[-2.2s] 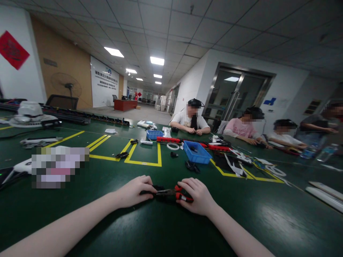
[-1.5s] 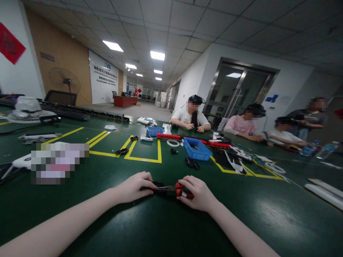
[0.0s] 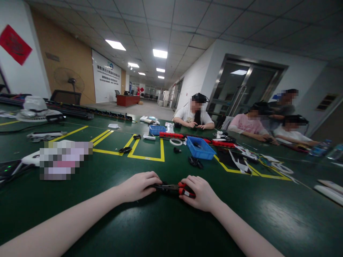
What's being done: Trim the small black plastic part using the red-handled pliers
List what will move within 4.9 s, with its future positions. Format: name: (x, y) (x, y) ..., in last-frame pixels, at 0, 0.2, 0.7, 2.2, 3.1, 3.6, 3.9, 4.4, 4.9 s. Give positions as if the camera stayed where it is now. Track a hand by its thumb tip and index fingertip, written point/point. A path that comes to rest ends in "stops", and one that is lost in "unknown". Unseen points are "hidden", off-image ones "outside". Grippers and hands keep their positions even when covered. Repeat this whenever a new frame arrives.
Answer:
left hand: (154, 189)/(163, 186) (154, 189)/(163, 186) (155, 188)/(161, 186) (154, 188)/(157, 188) (154, 188)/(156, 187) (155, 190)/(154, 188) (156, 188)/(156, 186) (155, 189)/(160, 187) (155, 189)/(160, 187)

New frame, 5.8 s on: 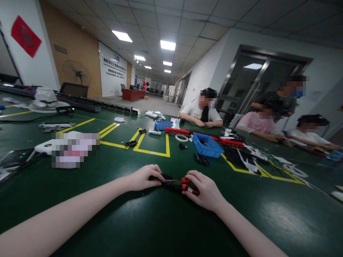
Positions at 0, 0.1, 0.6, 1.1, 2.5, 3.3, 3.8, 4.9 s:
left hand: (160, 184)/(165, 182) (160, 184)/(165, 183) (160, 184)/(165, 183) (161, 184)/(166, 182) (160, 183)/(166, 182) (161, 184)/(167, 179) (160, 183)/(168, 175) (161, 183)/(167, 176)

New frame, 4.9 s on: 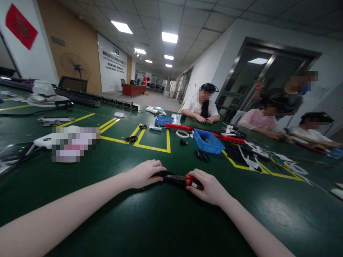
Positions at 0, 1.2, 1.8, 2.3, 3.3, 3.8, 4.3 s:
left hand: (162, 179)/(168, 172) (162, 179)/(167, 181) stops

